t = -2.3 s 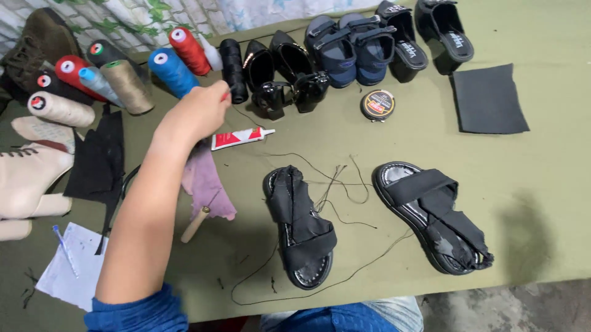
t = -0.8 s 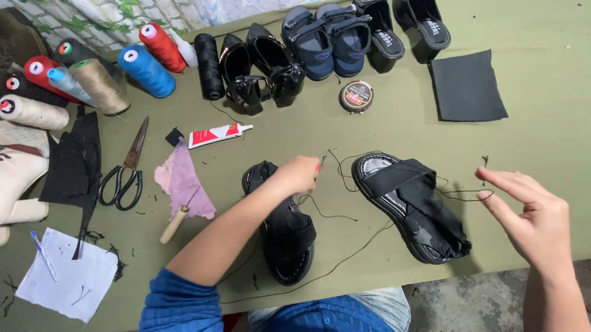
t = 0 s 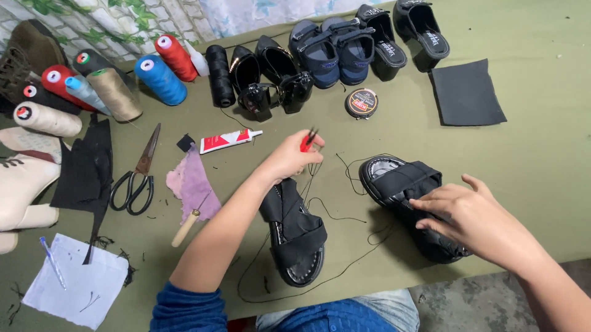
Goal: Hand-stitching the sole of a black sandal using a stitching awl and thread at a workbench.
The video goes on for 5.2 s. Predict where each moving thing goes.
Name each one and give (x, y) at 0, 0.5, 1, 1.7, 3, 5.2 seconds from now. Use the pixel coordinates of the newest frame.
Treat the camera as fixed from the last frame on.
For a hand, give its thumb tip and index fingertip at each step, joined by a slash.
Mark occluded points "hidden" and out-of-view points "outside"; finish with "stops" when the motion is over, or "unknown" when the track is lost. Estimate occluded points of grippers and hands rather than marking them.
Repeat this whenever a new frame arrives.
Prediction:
red-handled thread snips: (307, 141) (203, 137) (219, 250) (180, 288) (238, 302) (63, 216)
black sandal with star patch: (413, 203) (413, 206) (413, 206) (413, 206) (483, 162) (468, 154)
long black thread: (356, 180) (344, 178) (329, 211) (381, 236) (407, 198) (389, 157)
left hand: (320, 159)/(321, 147) (224, 140)/(214, 119) (241, 239)/(245, 234) (186, 277)/(187, 273) (242, 283)/(249, 278) (91, 202)/(72, 173)
right hand: (420, 227)/(412, 206) (395, 166)/(387, 159) (249, 235)/(236, 193) (434, 224)/(454, 202) (480, 197)/(457, 176) (411, 162)/(402, 150)

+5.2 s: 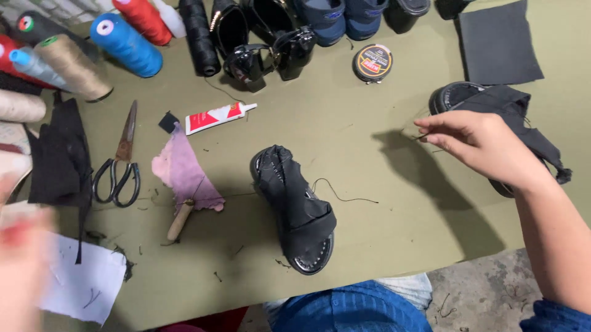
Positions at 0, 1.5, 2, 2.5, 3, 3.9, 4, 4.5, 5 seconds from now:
red-handled thread snips: (15, 232) (241, 22) (182, 55) outside (373, 183) (321, 182) (312, 178) (318, 173) (317, 175)
long black thread: (406, 136) (346, 94) (285, 107) (409, 71) (413, 135) (410, 124) (408, 123) (402, 128) (401, 128)
left hand: (48, 211)/(14, 179) outside outside outside/(441, 13) (369, 184)/(360, 182) (342, 181)/(346, 173) (331, 171)/(332, 167) (341, 165)/(344, 160) (340, 169)/(344, 166)
right hand: (432, 139)/(420, 124) (438, 156)/(429, 152) (353, 158)/(355, 162) (561, 184)/(564, 191) outside (398, 137)/(389, 142) (380, 139)/(373, 139) (346, 145)/(336, 146) (337, 146)/(324, 149)

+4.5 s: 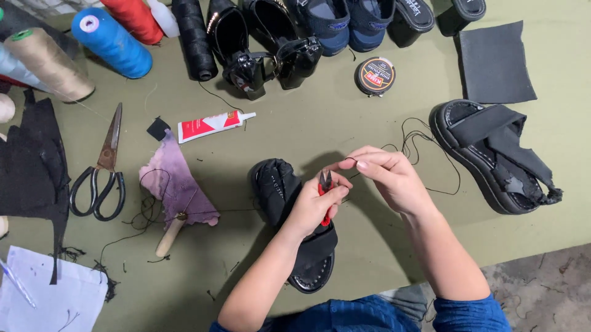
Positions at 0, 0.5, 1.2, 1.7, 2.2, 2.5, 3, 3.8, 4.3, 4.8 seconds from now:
red-handled thread snips: (325, 192) (324, 193) (321, 193) (321, 192) (337, 204) (330, 195) (313, 187) (315, 188) (313, 186) (317, 189)
left hand: (350, 185)/(352, 180) (348, 189)/(351, 185) (344, 187)/(345, 185) (343, 186)/(344, 182) (359, 205)/(364, 203) (351, 197)/(357, 196) (333, 178)/(334, 178) (332, 179)/(335, 178) (330, 180)/(335, 173) (338, 185)/(342, 180)
right hand: (357, 165)/(346, 166) (349, 167)/(335, 169) (393, 162)/(382, 159) (434, 189)/(426, 201) (372, 197)/(358, 187) (360, 199)/(354, 195) (341, 184)/(342, 182) (335, 185)/(334, 181) (338, 183)/(337, 184) (338, 186)/(338, 189)

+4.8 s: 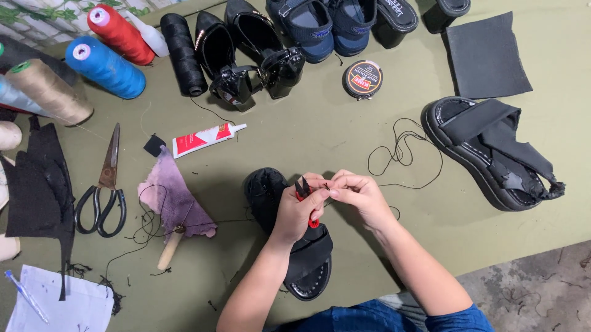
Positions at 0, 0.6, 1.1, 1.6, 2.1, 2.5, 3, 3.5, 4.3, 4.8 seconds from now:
red-handled thread snips: (306, 196) (306, 197) (308, 201) (300, 198) (324, 226) (334, 231) (344, 240) (333, 229) (310, 216) (308, 209)
left hand: (327, 192)/(331, 186) (330, 194)/(334, 188) (335, 202)/(336, 198) (321, 191)/(323, 191) (350, 214)/(352, 220) (356, 218)/(354, 226) (364, 233)/(366, 239) (352, 218)/(354, 226) (335, 203)/(339, 203) (333, 200)/(326, 200)
right hand: (327, 193)/(327, 196) (329, 194)/(332, 199) (336, 203)/(338, 207) (350, 197)/(346, 199) (348, 213)/(345, 218) (353, 208)/(355, 218) (365, 225)/(370, 233) (361, 214)/(362, 221) (344, 199)/(340, 196) (340, 200)/(338, 197)

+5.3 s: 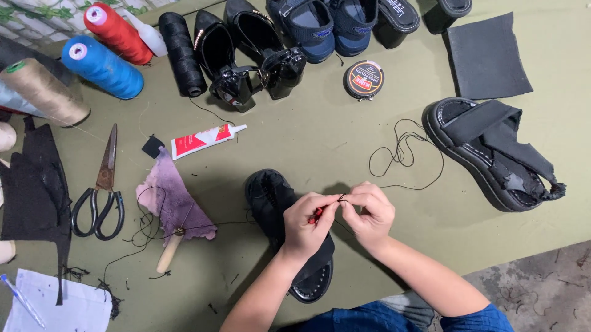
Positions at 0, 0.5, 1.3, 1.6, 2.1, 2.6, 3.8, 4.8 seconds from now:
red-handled thread snips: (316, 216) (315, 213) (318, 214) (315, 216) (314, 209) (315, 207) (311, 205) (318, 209)
left hand: (335, 201)/(338, 198) (332, 200)/(336, 201) (339, 204)/(338, 201) (333, 200)/(336, 201) (330, 199)/(331, 203) (333, 202)/(334, 206) (331, 198)/(331, 201) (327, 204)/(332, 188)
right hand: (342, 199)/(343, 200) (342, 199)/(341, 197) (344, 199)/(346, 203) (341, 199)/(344, 203) (338, 197)/(337, 200) (339, 195)/(335, 201) (352, 185)/(347, 189) (343, 195)/(344, 192)

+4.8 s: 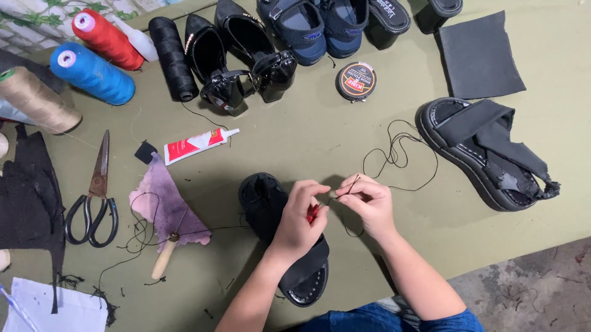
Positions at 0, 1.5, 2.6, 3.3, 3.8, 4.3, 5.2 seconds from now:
red-handled thread snips: (312, 213) (313, 223) (309, 224) (318, 223) (322, 227) (317, 221) (341, 271)
black cross-strap sandal: (275, 232) (275, 232) (275, 232) (275, 232) (275, 232) (275, 232) (296, 226)
left hand: (321, 208)/(325, 191) (330, 213)/(335, 209) (328, 220)/(328, 228) (339, 219)/(339, 224) (339, 219)/(341, 229) (337, 214)/(345, 218) (339, 260)/(353, 264)
right hand: (337, 198)/(338, 195) (340, 206)/(340, 202) (345, 205)/(343, 206) (356, 202)/(345, 207) (361, 195)/(355, 203) (358, 196)/(346, 199) (371, 264)/(385, 263)

